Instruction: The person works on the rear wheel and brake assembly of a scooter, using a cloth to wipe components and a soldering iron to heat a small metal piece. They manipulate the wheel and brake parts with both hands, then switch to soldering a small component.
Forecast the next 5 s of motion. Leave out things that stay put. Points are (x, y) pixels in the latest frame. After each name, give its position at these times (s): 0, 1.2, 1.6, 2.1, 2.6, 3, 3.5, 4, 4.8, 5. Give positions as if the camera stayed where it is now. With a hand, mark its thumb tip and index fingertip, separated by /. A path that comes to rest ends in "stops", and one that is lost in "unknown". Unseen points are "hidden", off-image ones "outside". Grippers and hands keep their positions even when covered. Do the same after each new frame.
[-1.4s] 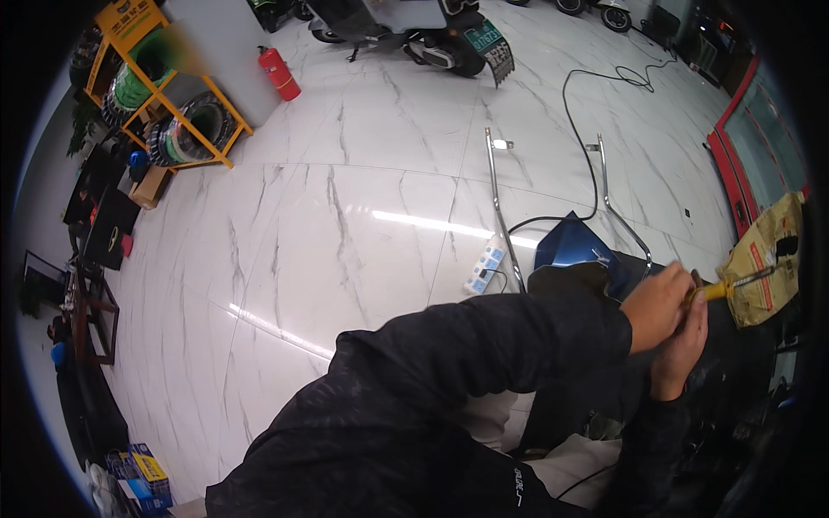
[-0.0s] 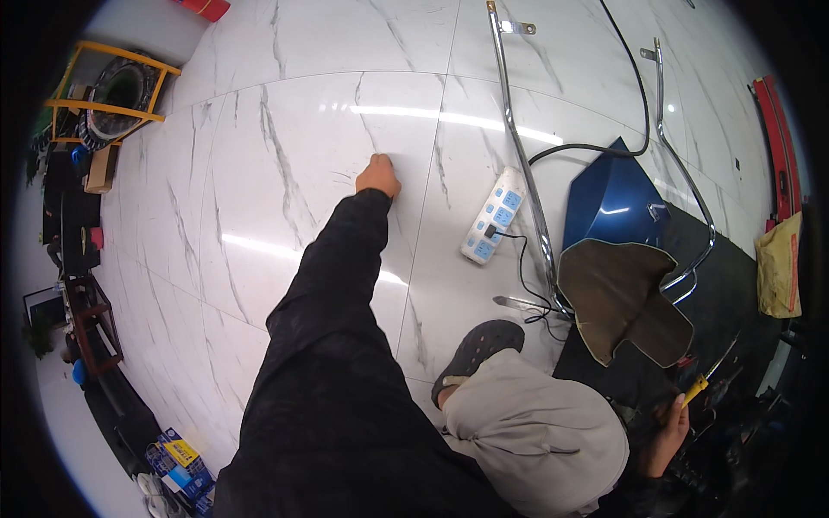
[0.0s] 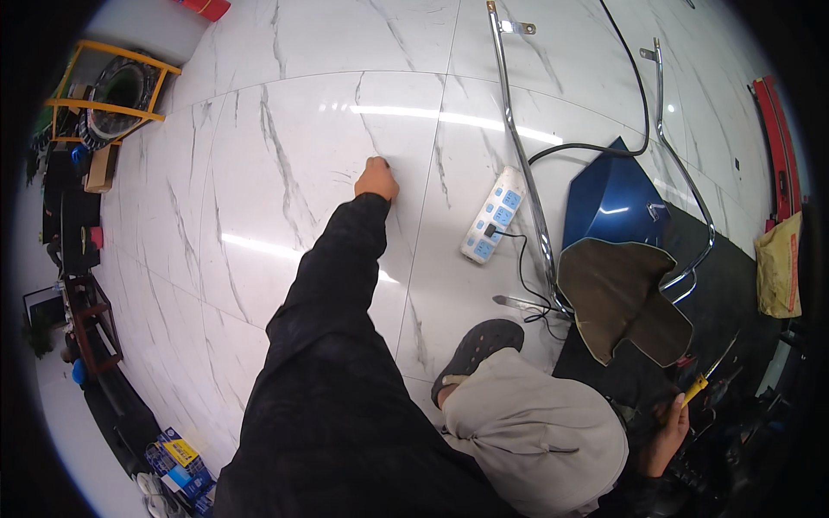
yellow-handled soldering iron: (702, 381) (698, 377) (694, 373) (693, 368) (696, 366) (724, 417) (706, 462) (668, 489) (641, 479) (643, 481)
small thin metal piece: hidden hidden hidden hidden (413, 157) (710, 268) hidden outside outside outside
left hand: (386, 175)/(383, 169) (366, 168)/(361, 168) (375, 165)/(373, 167) (379, 165)/(377, 162) (410, 162)/(409, 162) (697, 274)/(700, 265) unknown
right hand: (683, 395)/(669, 393) (680, 389)/(667, 384) (675, 387)/(663, 382) (675, 384)/(662, 378) (676, 382)/(666, 376) (699, 450)/(697, 436) (685, 490)/(696, 467) (652, 512)/(668, 493) (633, 501)/(654, 484) (634, 503)/(655, 486)

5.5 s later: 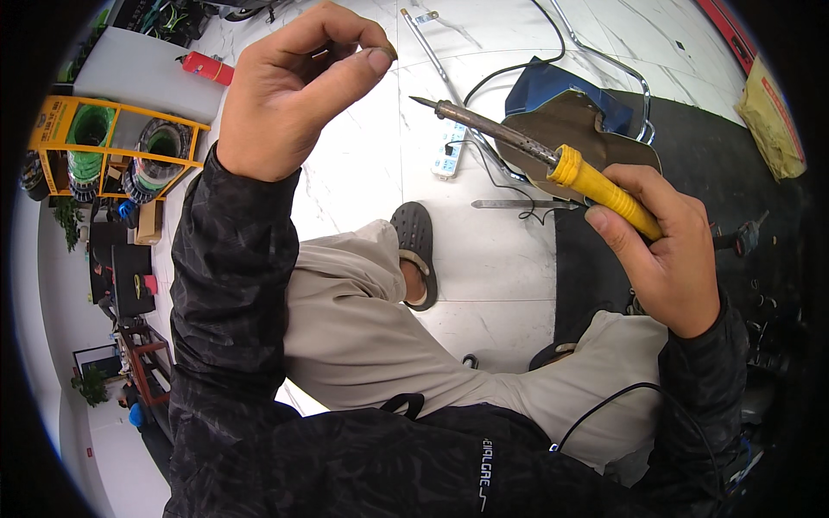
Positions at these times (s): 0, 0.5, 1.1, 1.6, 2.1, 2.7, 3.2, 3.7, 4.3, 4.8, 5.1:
small thin metal piece: (395, 58) (389, 55) (412, 71) (418, 71) (421, 71) (419, 69) (415, 66) (442, 85) (449, 83) (443, 79) (439, 76)
left hand: (368, 71)/(371, 61) (358, 68)/(362, 57) (380, 81)/(385, 69) (389, 82)/(394, 71) (403, 74)/(400, 65) (413, 81)/(414, 70) (398, 78)/(398, 69) (422, 92)/(422, 80) (433, 89)/(437, 79) (434, 84)/(431, 75) (427, 80)/(424, 71)

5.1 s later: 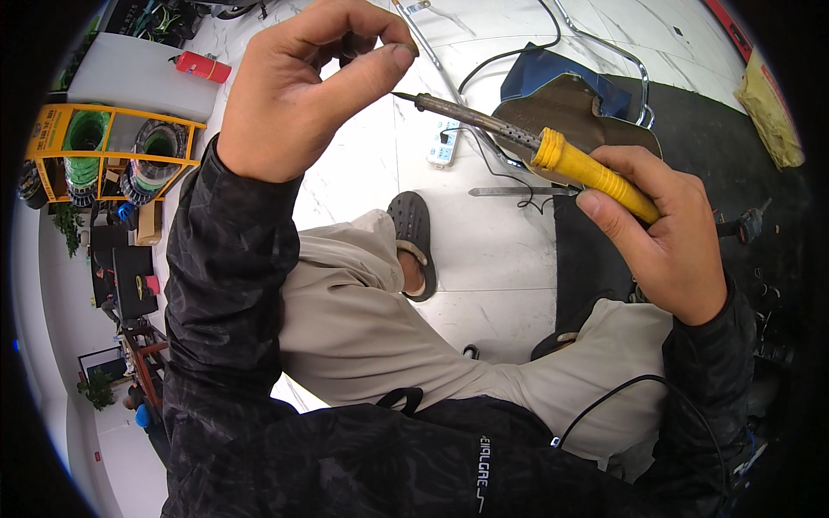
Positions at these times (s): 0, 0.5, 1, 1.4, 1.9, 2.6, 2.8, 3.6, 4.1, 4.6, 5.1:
yellow-handled soldering iron: (547, 148) (548, 148) (548, 148) (547, 147) (548, 149) (550, 152) (550, 153) (562, 138) stops
small thin metal piece: (417, 54) (404, 45) (389, 35) (368, 26) (347, 19) (315, 6) (309, 4) (361, 25) (447, 67) (432, 57) (413, 48)
left hand: (405, 59)/(402, 51) (395, 46)/(386, 42) (378, 36)/(371, 34) (340, 36)/(346, 20) (314, 33)/(321, 18) (283, 19)/(289, 9) (279, 17)/(284, 8) (339, 33)/(336, 24) (446, 81)/(443, 65) (421, 64)/(419, 52) (401, 56)/(397, 48)

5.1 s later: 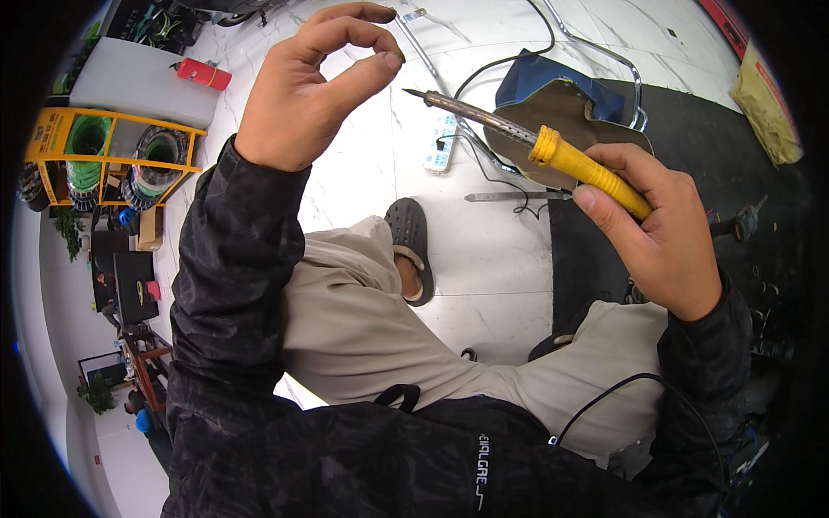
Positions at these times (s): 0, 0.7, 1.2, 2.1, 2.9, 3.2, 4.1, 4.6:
yellow-handled soldering iron: (543, 144) (548, 141) (553, 138) (566, 120) (595, 100) (595, 99) (594, 99) (571, 117)
small thin metal piece: (403, 61) (396, 58) (375, 96) hidden hidden hidden hidden hidden
left hand: (392, 69)/(387, 61) (383, 66)/(386, 56) (368, 103)/(366, 94) (449, 127)/(454, 86) (444, 86)/(447, 114) (441, 86)/(447, 113) (439, 85)/(443, 106) (453, 84)/(461, 111)
right hand: (585, 193)/(592, 163) (590, 193)/(595, 161) (592, 188)/(598, 159) (596, 175)/(601, 150) (619, 158)/(620, 138) (622, 157)/(623, 137) (619, 150)/(623, 137) (601, 172)/(604, 151)

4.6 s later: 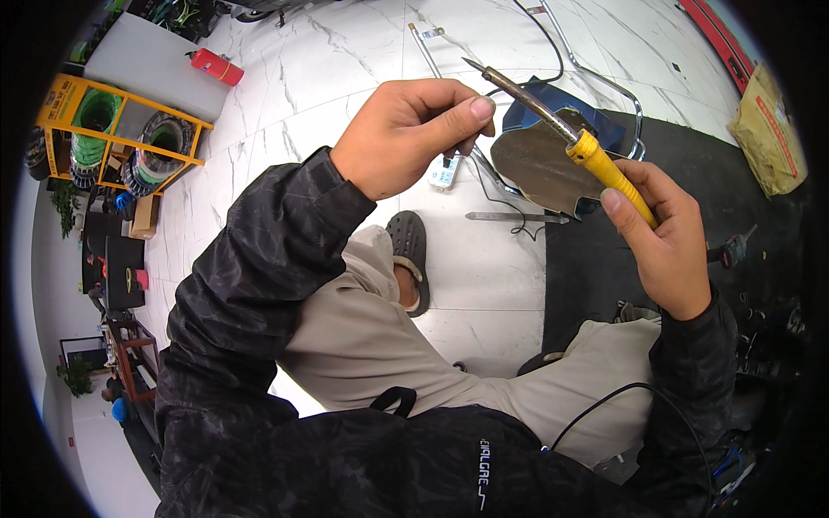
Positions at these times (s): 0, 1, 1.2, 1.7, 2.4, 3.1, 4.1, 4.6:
yellow-handled soldering iron: (582, 146) (584, 147) (584, 147) (585, 146) (584, 148) (594, 163) (594, 177) (585, 165)
left hand: (487, 107)/(487, 132) (484, 102)/(487, 125) (484, 105)/(487, 123) (425, 44)/(453, 63) (450, 86)/(437, 79) (453, 220)/(451, 217) (457, 223)/(455, 221) (452, 203)/(450, 202)
right hand: (605, 196)/(607, 178) (608, 199)/(609, 179) (607, 199)/(609, 178) (609, 199)/(610, 179) (608, 200)/(609, 180) (620, 218)/(622, 196) (609, 214)/(614, 195) (609, 207)/(612, 191)

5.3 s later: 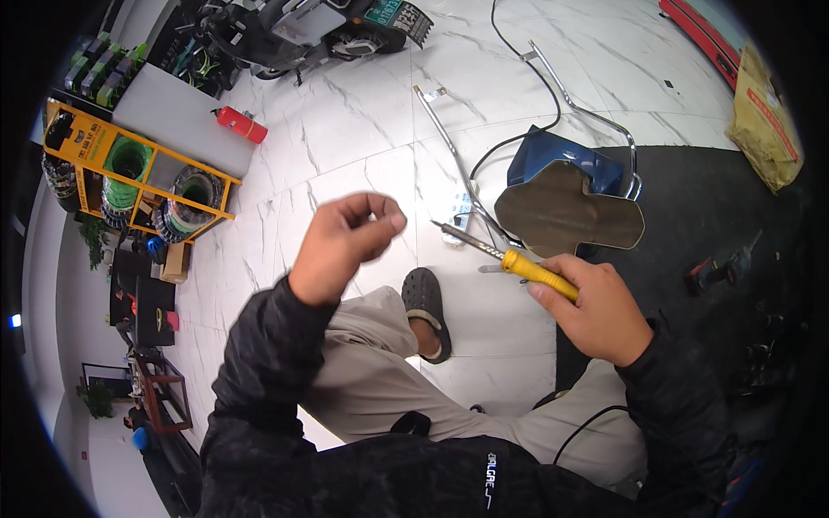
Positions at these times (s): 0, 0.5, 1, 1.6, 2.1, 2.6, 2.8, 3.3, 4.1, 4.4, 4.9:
yellow-handled soldering iron: (510, 260) (504, 258) (512, 248) (517, 246) stops
small thin metal piece: (404, 223) (433, 262) (429, 254) (429, 253) (431, 254) (431, 254) (431, 255) (431, 254) (433, 253) (433, 253) hidden
left hand: (401, 224)/(399, 225) (429, 265)/(426, 262) (425, 258)/(423, 258) stops

